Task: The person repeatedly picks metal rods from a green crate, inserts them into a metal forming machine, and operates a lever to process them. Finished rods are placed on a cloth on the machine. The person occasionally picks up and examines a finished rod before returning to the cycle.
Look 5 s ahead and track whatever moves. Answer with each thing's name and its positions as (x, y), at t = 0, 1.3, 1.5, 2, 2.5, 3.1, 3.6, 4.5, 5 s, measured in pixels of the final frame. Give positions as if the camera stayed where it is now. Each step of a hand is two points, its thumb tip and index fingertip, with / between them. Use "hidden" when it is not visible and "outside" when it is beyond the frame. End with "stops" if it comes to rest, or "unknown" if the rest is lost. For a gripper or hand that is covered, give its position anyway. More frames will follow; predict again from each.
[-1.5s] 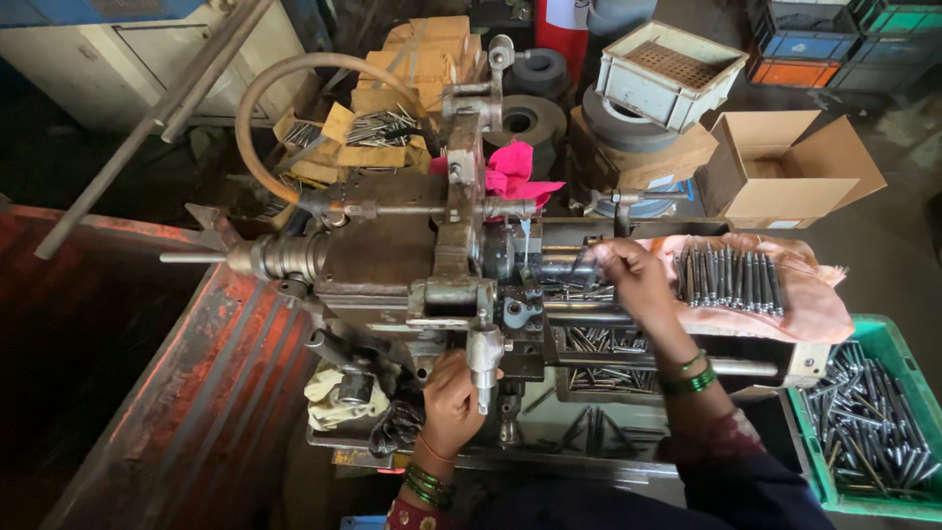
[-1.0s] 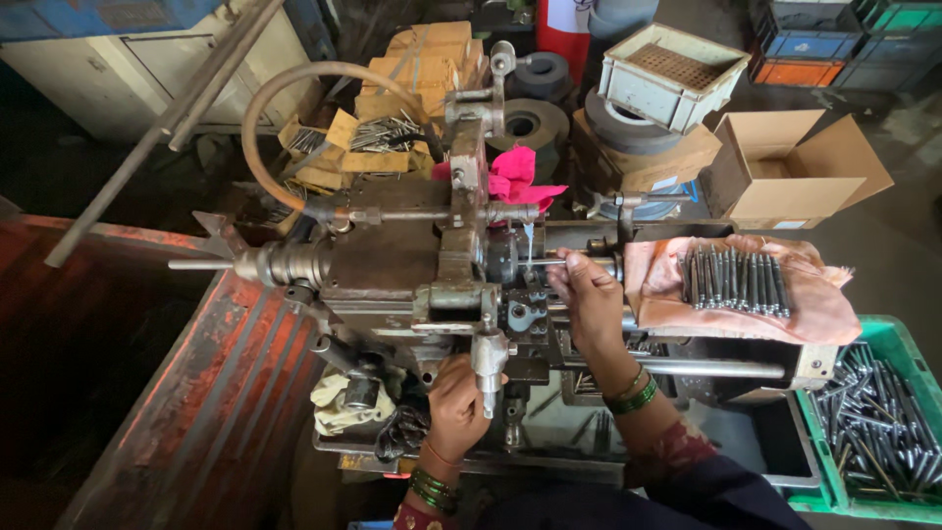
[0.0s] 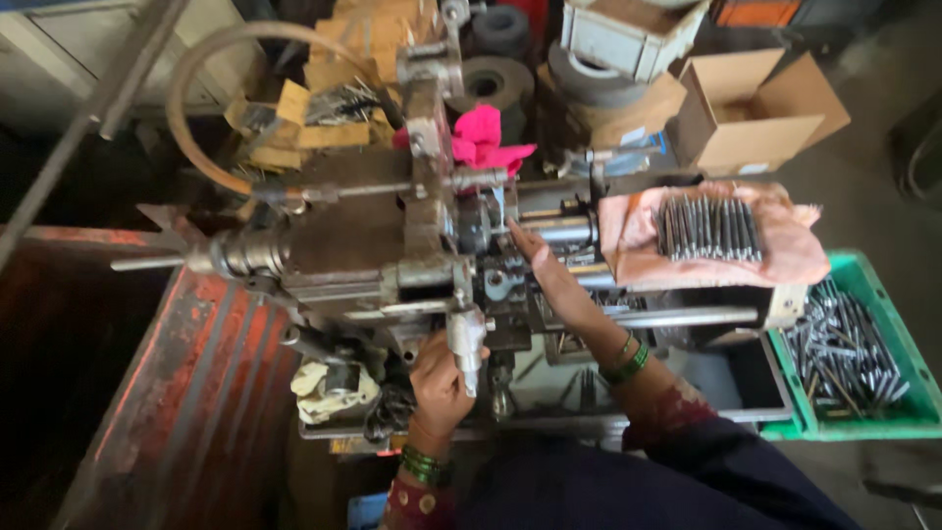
silver machine lever handle: (467, 343) (426, 377) (414, 385) (398, 395) (401, 390) (377, 399) (393, 390) (439, 370) (446, 358)
left hand: (475, 351)/(480, 348) (425, 374)/(453, 352) (419, 365)/(446, 348) (444, 366)/(450, 357) (447, 371)/(465, 370) (443, 369)/(456, 369) (446, 367)/(463, 366) (453, 360)/(469, 354) (458, 351)/(474, 348)
right hand: (539, 248)/(511, 223) (623, 388)/(621, 384) (624, 396)/(627, 393) (626, 396)/(619, 391) (634, 412)/(638, 405) (671, 378)/(674, 379) (592, 397)/(562, 365) (573, 395)/(572, 385) (576, 390)/(571, 382)

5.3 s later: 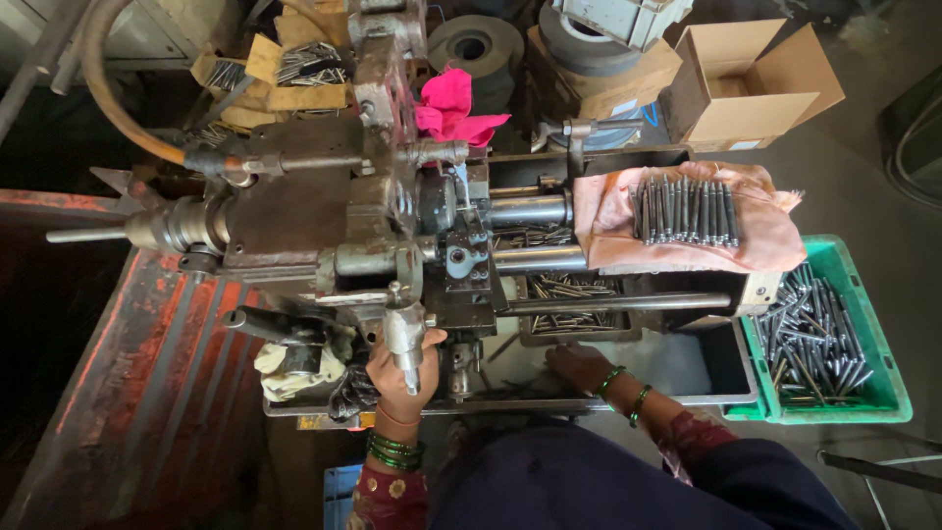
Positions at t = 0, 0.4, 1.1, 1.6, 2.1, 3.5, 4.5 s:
silver machine lever handle: (403, 339) (391, 355) (388, 383) (408, 384) (418, 390) (449, 363) (453, 362)
handful of wet steel rods: (558, 367) (558, 365) (592, 376) (578, 386) (581, 382) hidden hidden
left hand: (421, 335)/(437, 331) (419, 346)/(434, 340) (364, 365)/(415, 328) (378, 367)/(404, 322) (452, 363)/(438, 356) (450, 350)/(434, 350) (439, 348)/(435, 350)
right hand: (547, 362)/(539, 354) (547, 363)/(541, 354) (581, 362)/(584, 363) (572, 386)/(573, 380) (576, 379)/(575, 373) (484, 358)/(476, 351) (532, 296)/(529, 272)

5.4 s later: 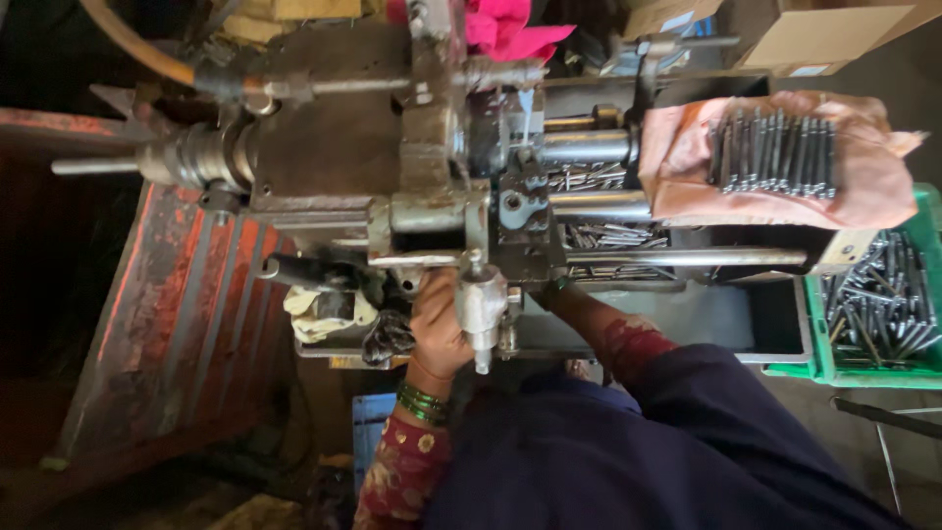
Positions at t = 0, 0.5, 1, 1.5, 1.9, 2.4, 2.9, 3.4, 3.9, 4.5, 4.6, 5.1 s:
silver machine lever handle: (480, 309) (468, 301) (458, 303) (458, 276) (485, 263) (485, 257) (482, 257) (476, 264) (473, 260) (480, 263) stops
thin steel rod: hidden hidden hidden hidden hidden (534, 130) (524, 129) (561, 131) hidden hidden hidden hidden
thin steel rod: hidden hidden hidden hidden hidden hidden hidden hidden (554, 132) (546, 131) (544, 131) (533, 135)
left hand: (496, 301)/(484, 290) (486, 290)/(486, 278) (477, 284)/(483, 280) (471, 283)/(484, 283) (477, 279)/(479, 291) (475, 279)/(473, 289) (480, 276)/(486, 281) (482, 281)/(491, 279) (480, 280)/(491, 277) (481, 277)/(490, 280) (483, 276)/(490, 278) (475, 278)/(482, 284)
right hand: (481, 237)/(475, 211) (493, 232)/(481, 213) (635, 273)/(638, 271) (740, 112)/(774, 106) (741, 103)/(759, 108) (557, 127)/(553, 125) (526, 135)/(530, 134) (579, 134)/(575, 132) (591, 119)/(574, 113) (586, 123)/(569, 119) (586, 124)/(569, 118) (583, 144)/(550, 119)

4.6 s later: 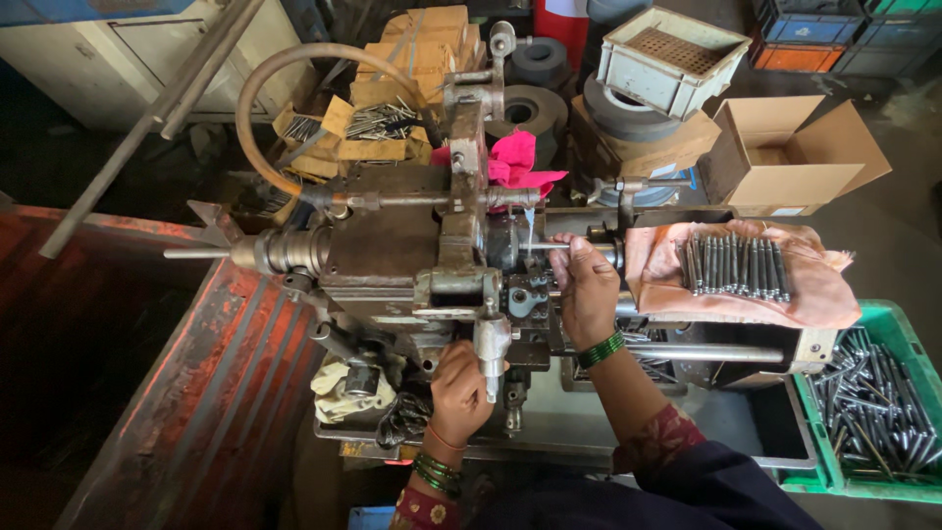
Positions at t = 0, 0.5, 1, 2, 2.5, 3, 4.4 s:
silver machine lever handle: (492, 347) (497, 347) (487, 354) (468, 382) (438, 413) (417, 407) hidden
thin steel rod: (546, 246) (537, 248) (528, 250) (527, 256) (527, 256) (527, 256) hidden
left hand: (494, 360)/(500, 361) (487, 362)/(493, 367) (496, 364)/(500, 366) (485, 374)/(497, 368) (450, 408)/(461, 375) (470, 383)/(487, 388) (403, 369)/(414, 362)
right hand: (581, 243)/(568, 239) (578, 257)/(552, 239) (559, 257)/(530, 240) (525, 398)/(522, 397) (532, 404)/(533, 401) (670, 332)/(677, 324) (921, 472)/(933, 479)

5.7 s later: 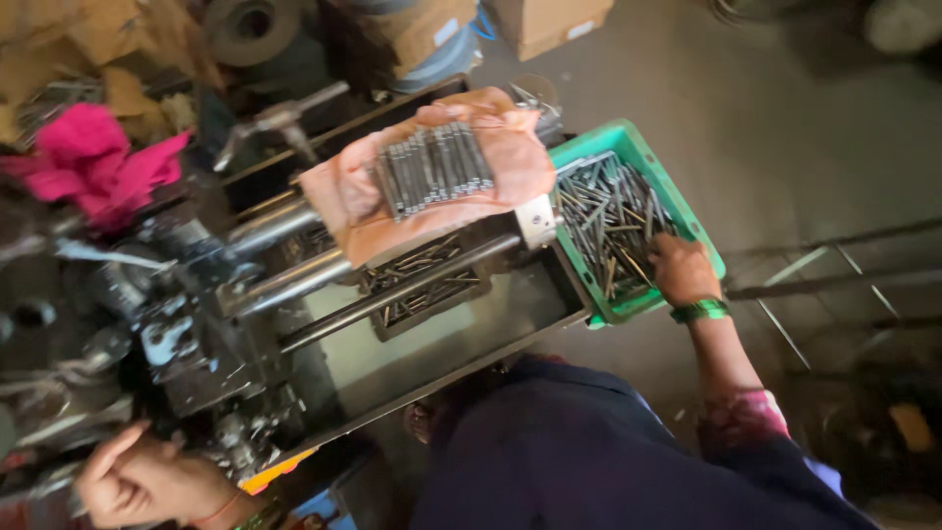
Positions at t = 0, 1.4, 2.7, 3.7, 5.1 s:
silver machine lever handle: hidden (118, 481) (158, 441) (161, 446) (181, 421)
left hand: (121, 440)/(135, 431) (180, 417)/(187, 413) (198, 410)/(206, 404) (197, 415)/(207, 407) (179, 438)/(163, 454)
right hand: (650, 253)/(650, 248) (488, 200)/(451, 167) (488, 200)/(458, 94) (513, 184)/(510, 163) (219, 240)/(212, 239)

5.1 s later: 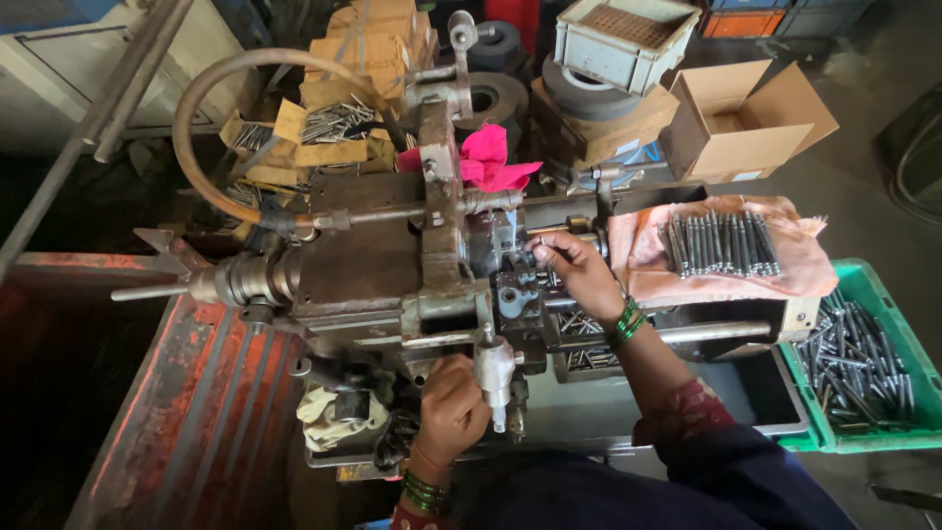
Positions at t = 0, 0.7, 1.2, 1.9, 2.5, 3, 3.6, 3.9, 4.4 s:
silver machine lever handle: (495, 375) (502, 364) (499, 358) (496, 358) (489, 360) (478, 359) (473, 357) (477, 355) (483, 357)
thin steel rod: (527, 250) (514, 247) (513, 244) (513, 246) (533, 236) (514, 245) (553, 231) (524, 242) (510, 250)
left hand: (487, 389)/(475, 396) (486, 385)/(481, 390) (485, 378)/(487, 382) (488, 377)/(491, 382) (485, 376)/(493, 379) stops
right hand: (535, 250)/(526, 247) (524, 245)/(523, 246) (517, 247)/(526, 248) (516, 251)/(511, 244) (542, 243)/(542, 242) (517, 250)/(517, 246) (572, 219)/(559, 218) (553, 233)/(541, 232) (547, 247)/(513, 233)

